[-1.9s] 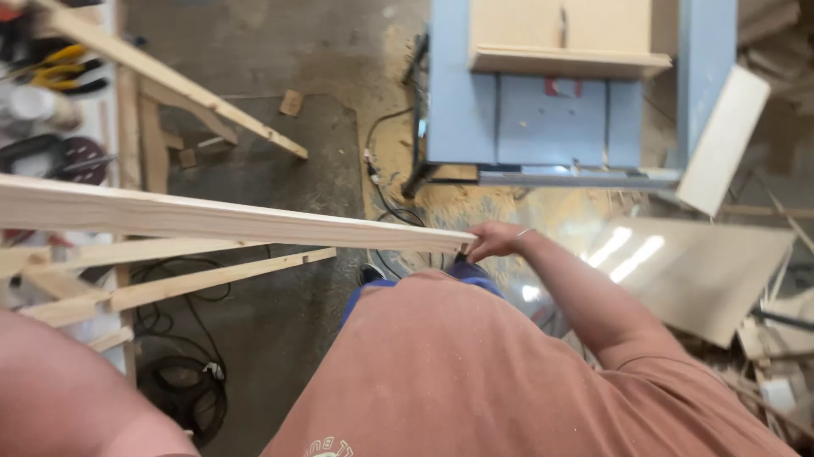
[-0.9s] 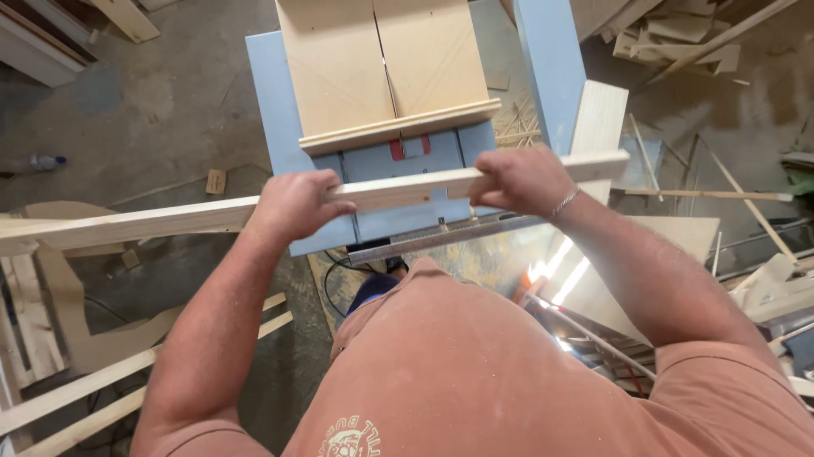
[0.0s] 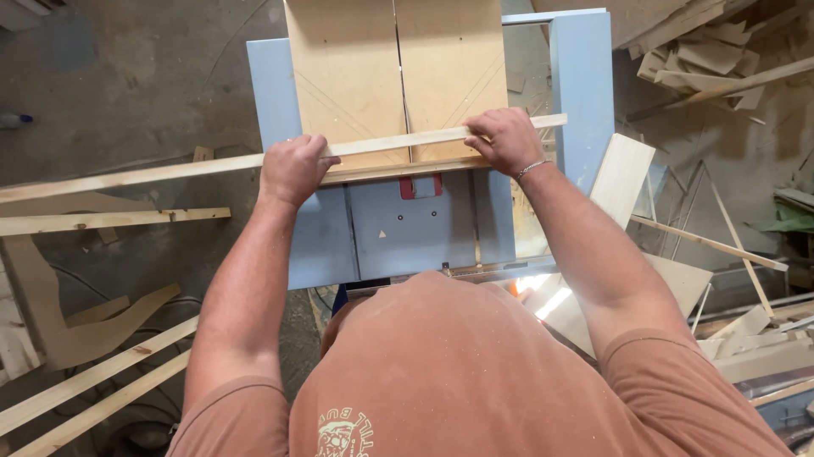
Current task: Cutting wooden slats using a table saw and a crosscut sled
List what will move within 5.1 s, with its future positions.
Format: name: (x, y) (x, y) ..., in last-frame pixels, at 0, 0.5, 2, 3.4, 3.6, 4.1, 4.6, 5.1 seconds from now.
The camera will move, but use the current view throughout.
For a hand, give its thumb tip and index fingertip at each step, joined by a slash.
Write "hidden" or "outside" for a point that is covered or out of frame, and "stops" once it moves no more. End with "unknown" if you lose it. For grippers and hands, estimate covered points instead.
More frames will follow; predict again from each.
left hand: (337, 164)/(318, 153) (335, 156)/(314, 145) (334, 148)/(312, 140) (342, 149)/(322, 139) (344, 149)/(323, 139) (354, 133)/(341, 140) (350, 132)/(341, 137) (344, 132)/(334, 135)

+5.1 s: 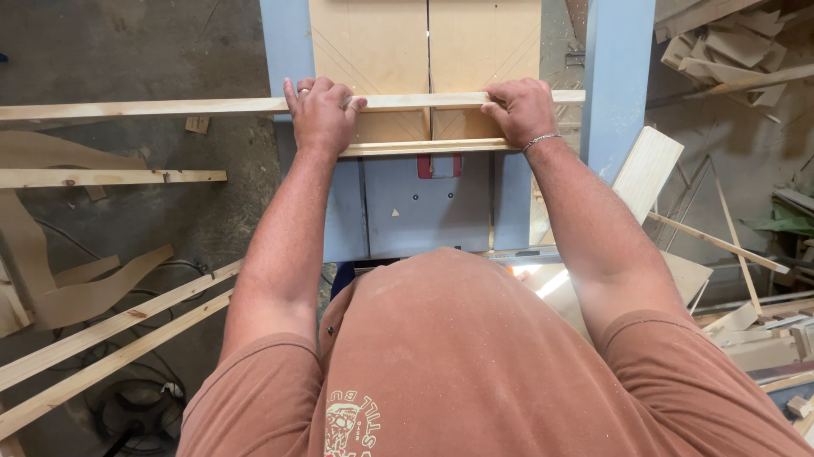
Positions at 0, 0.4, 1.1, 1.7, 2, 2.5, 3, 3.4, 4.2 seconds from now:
long notched pine slat: (259, 105) (251, 106) (242, 106) (243, 106) (247, 106) (262, 108) (274, 107) (272, 108) (266, 114)

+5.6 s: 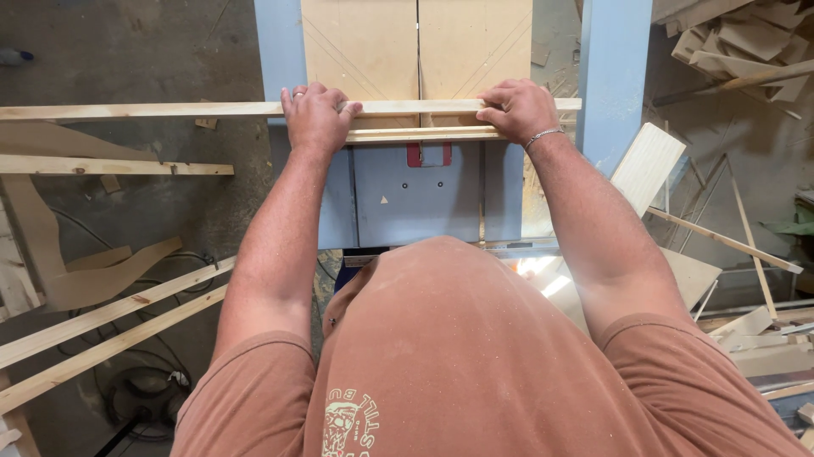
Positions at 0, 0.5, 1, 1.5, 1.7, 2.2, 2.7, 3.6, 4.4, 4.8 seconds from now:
long notched pine slat: (253, 109) (254, 109) (250, 108) (247, 101) (246, 99) (245, 96) (247, 94) (246, 107) (246, 126) (253, 121)
left hand: (359, 102)/(346, 106) (362, 103)/(348, 105) (361, 102)/(348, 104) (353, 93)/(339, 97) (350, 91)/(337, 94) (346, 88)/(333, 91) (345, 88)/(332, 92) (354, 106)/(340, 105) (343, 158)/(324, 127) (340, 160)/(316, 130)
right hand: (478, 112)/(480, 99) (480, 111)/(482, 97) (480, 110)/(483, 96) (471, 102)/(474, 88) (469, 99)/(471, 84) (465, 96)/(467, 81) (464, 97)/(467, 86) (478, 111)/(478, 98) (484, 154)/(486, 129) (486, 146)/(490, 128)

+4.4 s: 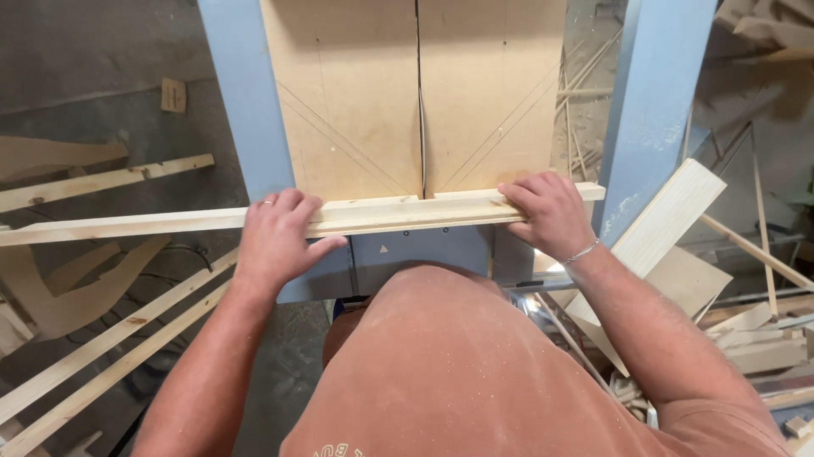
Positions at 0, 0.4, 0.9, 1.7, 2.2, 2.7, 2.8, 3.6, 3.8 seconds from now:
long notched pine slat: (229, 220) (236, 210) (241, 208) (241, 204) (242, 201) (242, 199) stops
left hand: (342, 241)/(318, 203) (340, 239)/(308, 200) (344, 238)/(318, 200) (346, 234)/(316, 198) (344, 230)/(315, 194) (344, 228)/(316, 193) (344, 228)/(316, 193) (353, 203)/(352, 190) (353, 203)/(352, 187)
right hand: (499, 218)/(503, 191) (502, 208)/(507, 189) (501, 202)/(511, 185) (498, 203)/(509, 183) (499, 195)/(509, 178) (497, 195)/(510, 176) stops

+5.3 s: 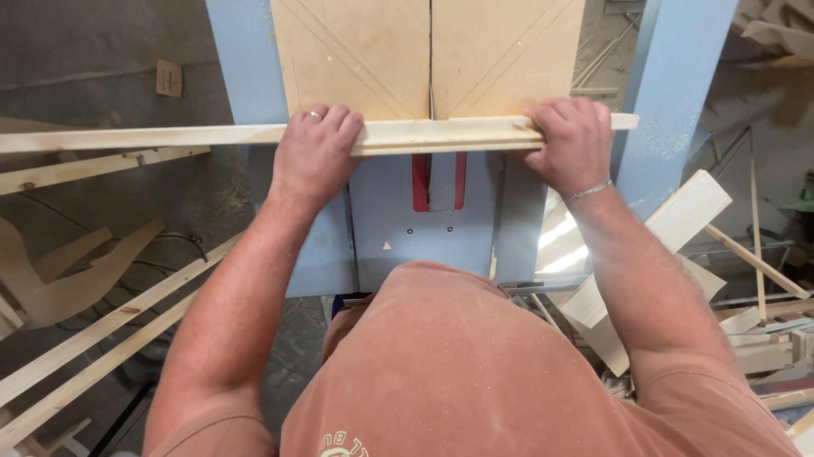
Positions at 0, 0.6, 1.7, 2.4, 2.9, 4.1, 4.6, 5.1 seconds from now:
long notched pine slat: (229, 135) (229, 108) (224, 240) (202, 277) (229, 283) (579, 307) (607, 287) (656, 200)
wooden crosscut sled: (430, 32) (430, 14) (435, 102) stops
left hand: (355, 152)/(351, 128) (366, 128)/(348, 99) (301, 225)/(268, 230) (273, 261)/(230, 246) (300, 276)/(265, 261) (258, 311)/(203, 304) (315, 294)/(265, 268) (349, 184)/(335, 172)
right hand: (512, 137)/(532, 117) (511, 119)/(536, 102) (517, 228)/(537, 207) (562, 247)/(602, 233) (546, 269)/(582, 252) (695, 259)/(707, 257) (612, 234)/(625, 238) (567, 175)/(573, 170)

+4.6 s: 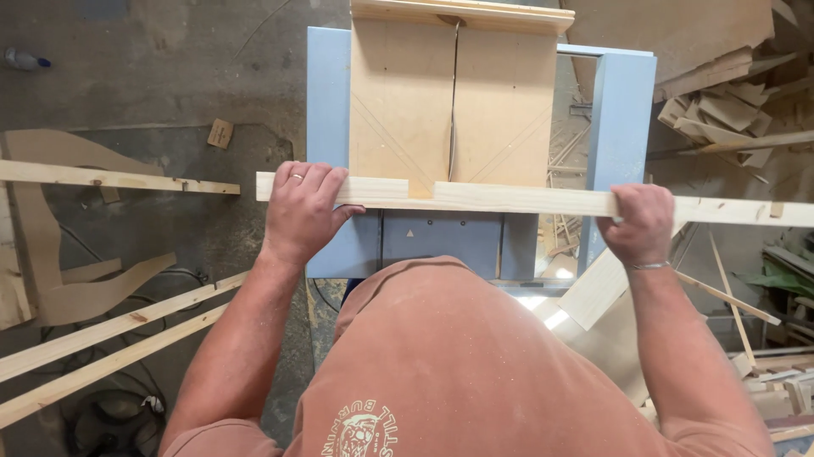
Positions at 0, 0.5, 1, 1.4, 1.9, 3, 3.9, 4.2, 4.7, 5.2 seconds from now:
long notched pine slat: (598, 203) (625, 158) (623, 146) (622, 146) (609, 146) (612, 147) (607, 149) (614, 148) stops
left hand: (371, 210)/(341, 176) (394, 154)/(389, 137) (402, 137)/(392, 129) (400, 139)/(393, 131) (401, 140)/(393, 129) (399, 144)/(390, 134) (405, 146)/(396, 131) (412, 145)/(402, 132) stops
right hand: (597, 196)/(608, 196) (559, 158)/(563, 152) (546, 148)/(557, 148) (543, 148)/(549, 144) (541, 147)/(548, 142) (499, 147)/(514, 143) (507, 151)/(524, 144) (513, 149)/(528, 144) stops

